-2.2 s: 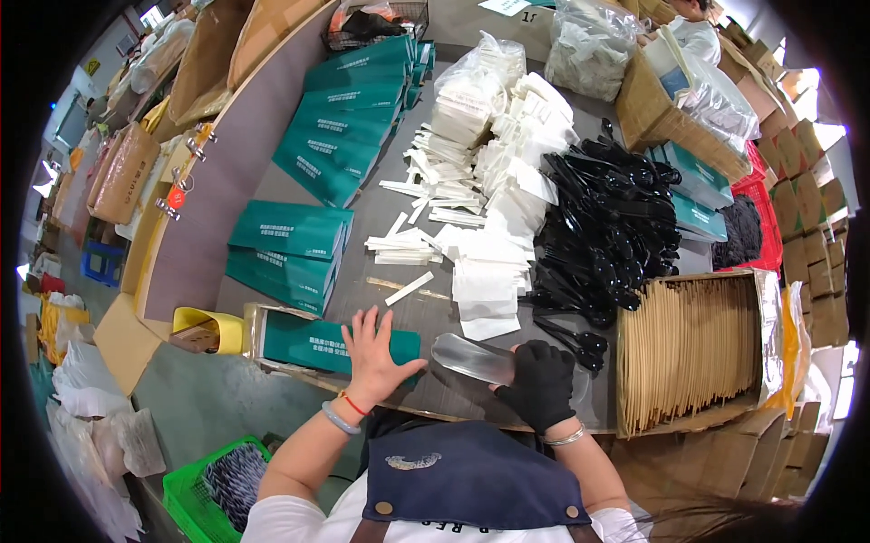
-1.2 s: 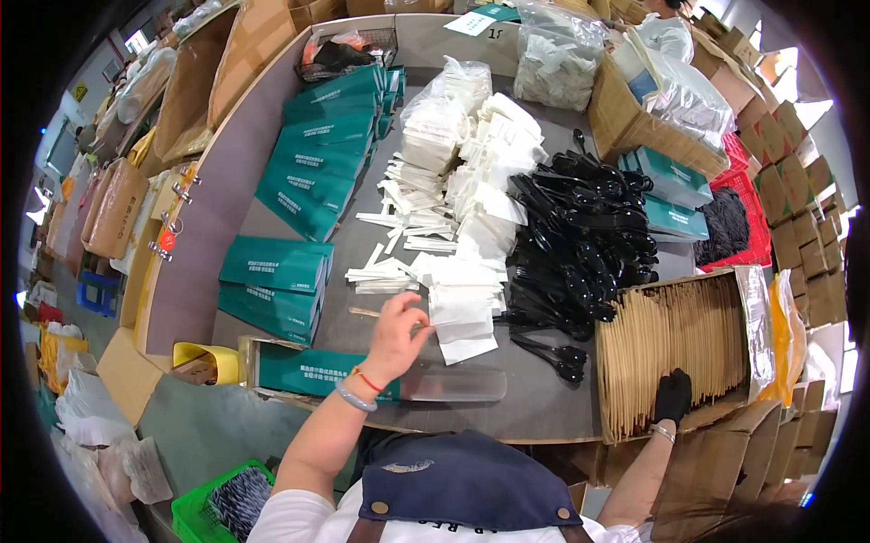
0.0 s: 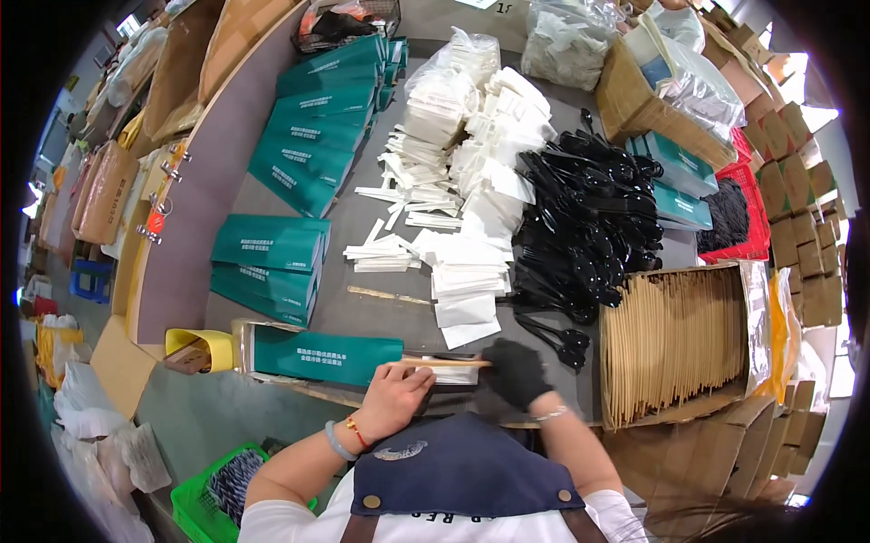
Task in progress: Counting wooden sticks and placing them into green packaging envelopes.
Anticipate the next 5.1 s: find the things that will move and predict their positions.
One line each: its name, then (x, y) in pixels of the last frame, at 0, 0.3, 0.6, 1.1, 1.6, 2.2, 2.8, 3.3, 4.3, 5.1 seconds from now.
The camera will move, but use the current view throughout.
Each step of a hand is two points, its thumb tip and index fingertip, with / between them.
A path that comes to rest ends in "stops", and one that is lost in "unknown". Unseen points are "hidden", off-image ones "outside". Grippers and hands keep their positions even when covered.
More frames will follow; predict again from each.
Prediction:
metal guide scoop: (455, 376) (455, 376) (455, 376) (502, 358) (482, 355) (429, 368) (446, 371) stops
green packaging envelope: (328, 357) (326, 357) (332, 358) (357, 358) (267, 244) stops
pair of wooden chopsticks: hidden hidden hidden hidden hidden hidden hidden hidden (611, 360) (424, 355)
white folded napkin: (451, 375) (439, 374) (429, 366) hidden hidden hidden hidden hidden hidden hidden
white folded napkin: (472, 331) (472, 331) (472, 331) (472, 331) (472, 331) (472, 331) (472, 331) (472, 331) (473, 330) (440, 373)
black plastic spoon: (458, 356) (454, 366) (439, 360) hidden hidden hidden hidden hidden hidden hidden
bunch of white toothpick packets: (382, 254) (382, 254) (382, 254) (382, 254) (382, 254) (382, 254) (395, 300) (384, 294) stops
left hand: (421, 394)/(432, 380) (405, 396)/(412, 366) (409, 391)/(412, 349) (435, 374)/(446, 346) (361, 328)/(359, 298) (404, 360)/(372, 311) (393, 307)/(390, 276) (382, 256)/(382, 255) (450, 325)/(445, 313) (408, 399)/(420, 377)
right hand: (485, 364)/(488, 358) (486, 376)/(481, 354) (468, 382)/(457, 363) (445, 383)/(457, 360) (493, 380)/(513, 346) (428, 389)/(438, 352) (621, 358)/(636, 350) (660, 363)/(665, 361) (589, 367)/(586, 360) (465, 366)/(465, 353)

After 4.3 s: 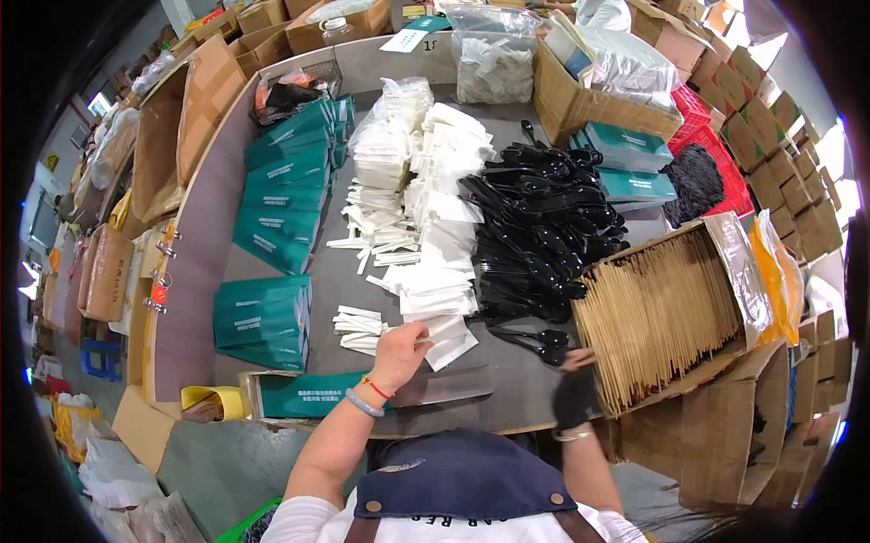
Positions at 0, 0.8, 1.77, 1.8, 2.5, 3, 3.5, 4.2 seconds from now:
metal guide scoop: (436, 388) (436, 388) (449, 386) (449, 387) (469, 382) (444, 389) stops
green packaging envelope: (326, 395) (326, 395) (354, 395) (355, 395) (258, 300) stops
pair of wooden chopsticks: (595, 349) (413, 380) hidden hidden hidden hidden hidden hidden
white folded napkin: (450, 348) (428, 393) hidden hidden hidden hidden hidden hidden
left hand: (431, 348)/(423, 338) (407, 423)/(412, 400) (415, 401)/(431, 377) (415, 401)/(433, 381) (399, 391)/(358, 356) (373, 353)/(366, 340) (398, 349)/(394, 348) (439, 358)/(431, 353)
right hand: (574, 361)/(571, 355) (452, 384)/(450, 372) (438, 408)/(442, 376) (443, 408)/(446, 374) (474, 402)/(477, 366) (479, 368)/(485, 342) (660, 339)/(666, 335) (567, 358)/(569, 353)

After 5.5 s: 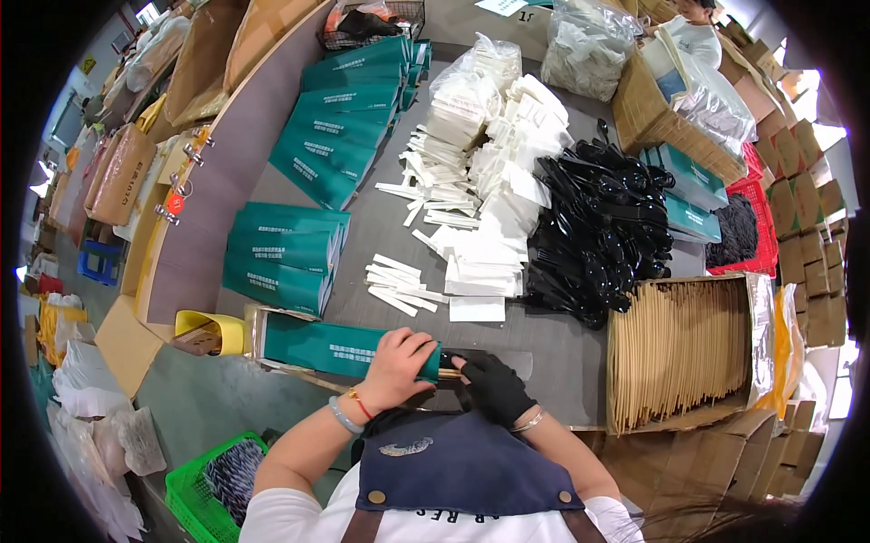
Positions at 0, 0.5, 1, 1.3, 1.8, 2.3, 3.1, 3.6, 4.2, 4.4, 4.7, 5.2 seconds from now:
metal guide scoop: (508, 364) (467, 367) (485, 359) (476, 367) (468, 364) stops
green packaging envelope: (351, 349) (370, 351) (284, 228) stops
green packaging envelope: hidden hidden (339, 350) (335, 348) (333, 346) (333, 346) (333, 346) (333, 346) (335, 346) (337, 345) (357, 349) (364, 350)
pair of wooden chopsticks: hidden hidden hidden hidden hidden hidden (566, 319) (528, 298) (456, 357) (460, 367) (459, 368) hidden
white folded napkin: (477, 310) (477, 310) (477, 310) (477, 310) (477, 310) (477, 310) (477, 315) (459, 362) (448, 364) (446, 360) hidden hidden
black plastic spoon: hidden hidden hidden hidden hidden hidden hidden (511, 299) (463, 351) (460, 353) (450, 353) hidden
left hand: (425, 386)/(433, 344) (436, 376)/(459, 357) (380, 329)/(370, 294) (413, 361)/(379, 312) (405, 302)/(406, 289) (385, 296)/(385, 290) (456, 322)/(457, 305) (434, 372)/(445, 354) (403, 385)/(410, 348) (402, 381)/(409, 338) (421, 383)/(435, 339) (425, 373)/(451, 355)
right hand: (469, 381)/(464, 367) (463, 383)/(476, 352) (493, 385)/(511, 351) (484, 393)/(500, 357) (505, 348)/(524, 321) (654, 366)/(663, 359) (564, 351)/(563, 349) (561, 321)/(567, 310) (495, 373)/(492, 351) (504, 377)/(496, 358) (480, 371)/(480, 364) (467, 382)/(479, 346)

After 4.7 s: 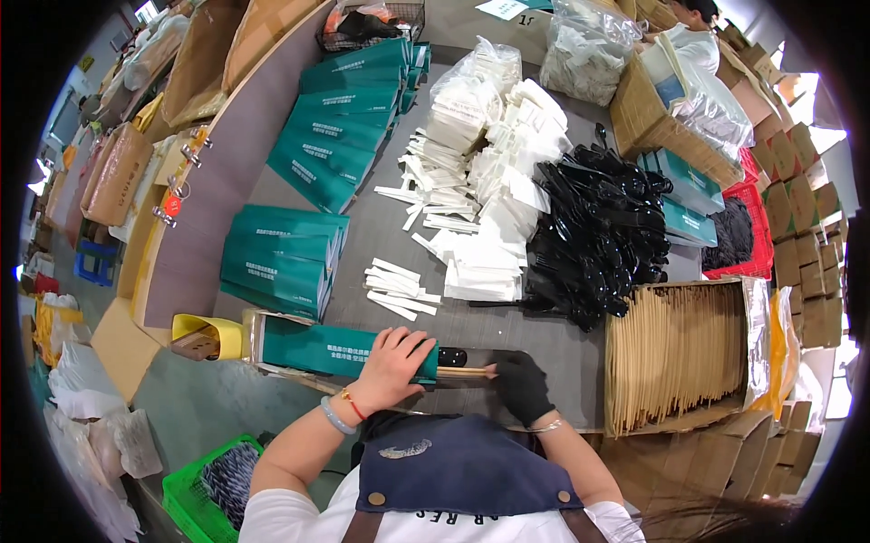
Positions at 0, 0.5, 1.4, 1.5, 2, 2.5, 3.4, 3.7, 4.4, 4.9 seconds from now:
metal guide scoop: (474, 361) (470, 367) (438, 368) (440, 365) (470, 367) stops
green packaging envelope: (357, 353) (364, 353) (281, 242) stops
pair of wooden chopsticks: hidden hidden hidden hidden hidden hidden (476, 330) (487, 344) (466, 347) (459, 369)
white folded napkin: hidden hidden hidden hidden hidden hidden (486, 277) (488, 275) (459, 364) (441, 367)
black plastic spoon: hidden hidden hidden hidden hidden hidden (498, 337) (520, 329) (476, 369) (456, 359)
left hand: (421, 386)/(435, 343) (425, 377)/(452, 359) (413, 360)/(388, 312) (405, 339)/(391, 300) (399, 294)/(397, 292) (464, 281)/(462, 277) (460, 289)/(466, 271) (465, 296)/(463, 288) (437, 395)/(447, 373) (407, 387)/(410, 345)
right hand: (480, 375)/(480, 368) (467, 386)/(479, 350) (434, 388)/(447, 351) (445, 377)/(457, 342) (668, 373)/(676, 372) (677, 374)/(674, 378) (515, 338)/(514, 323) (530, 339)/(527, 329) (497, 369)/(499, 351) (506, 377)/(497, 362)

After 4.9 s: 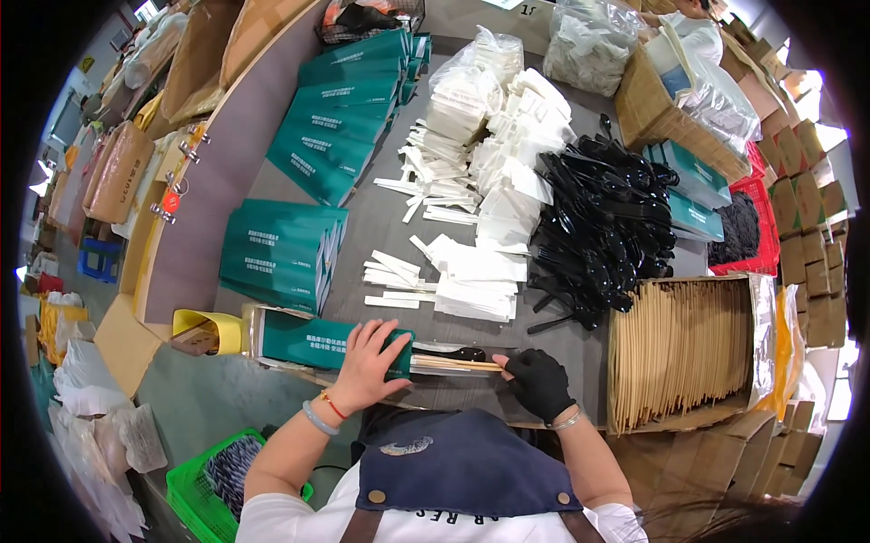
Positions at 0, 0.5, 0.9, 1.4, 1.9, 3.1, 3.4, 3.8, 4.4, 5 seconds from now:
metal guide scoop: (454, 362) (454, 362) (468, 365) (480, 356) (428, 364) (477, 364) stops
green packaging envelope: (336, 345) (364, 352) (371, 354) (279, 237) stops
green packaging envelope: hidden hidden hidden (335, 345) (339, 342) (336, 345) (336, 345) (336, 345) (336, 345) (357, 346)
pair of wooden chopsticks: hidden hidden hidden hidden hidden (715, 340) (588, 327) (531, 279) (444, 342) (464, 369)
white folded napkin: hidden hidden hidden hidden hidden (502, 264) (506, 281) (458, 361) (447, 367) hidden
black plastic spoon: hidden hidden hidden hidden hidden hidden hidden (547, 326) (452, 355) (453, 353)
left hand: (406, 382)/(409, 340) (439, 385)/(460, 352) (432, 373)/(454, 360) (407, 354)/(381, 306) (409, 347)/(386, 305) (477, 275)/(481, 256) (484, 299)/(481, 287) (435, 374)/(440, 358) (411, 390)/(422, 367) (431, 383)/(443, 343)
right hand: (506, 372)/(497, 357) (496, 373)/(499, 368) (466, 380)/(476, 347) (487, 382)/(504, 346) (428, 377)/(438, 340) (681, 373)/(677, 371) (567, 351)/(567, 351) (561, 310)/(566, 299) (481, 364)/(480, 349) (482, 372)/(482, 364)

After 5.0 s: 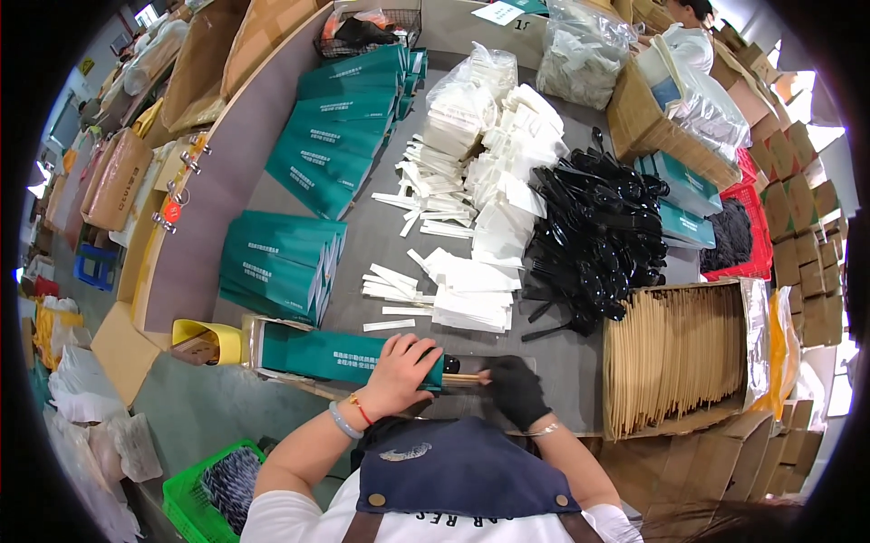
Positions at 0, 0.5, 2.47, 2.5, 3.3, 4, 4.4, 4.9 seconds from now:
green packaging envelope: (356, 357) (359, 358) (277, 240) stops
green packaging envelope: hidden hidden (336, 360) (336, 360) (336, 360) (336, 360) (334, 357) (363, 359)
pair of wooden chopsticks: hidden hidden hidden hidden (551, 299) (434, 369) (462, 374) (459, 378)
white folded napkin: hidden hidden hidden hidden (484, 284) (457, 377) (447, 371) hidden
black plastic spoon: hidden hidden (557, 331) (557, 331) (546, 335) (458, 358) (466, 366) (456, 363)
left hand: (429, 393)/(440, 353) (419, 384)/(440, 370) (419, 296)/(416, 291) (434, 292)/(431, 286) (469, 299)/(469, 288) (423, 400)/(436, 383) (401, 392)/(408, 352) (429, 391)/(446, 353)
right hand: (479, 382)/(479, 373) (471, 391)/(480, 357) (664, 378)/(671, 378) (666, 377)/(670, 379) (555, 340)/(562, 332) (485, 366)/(484, 357) (507, 384)/(500, 364) (462, 382)/(465, 370)

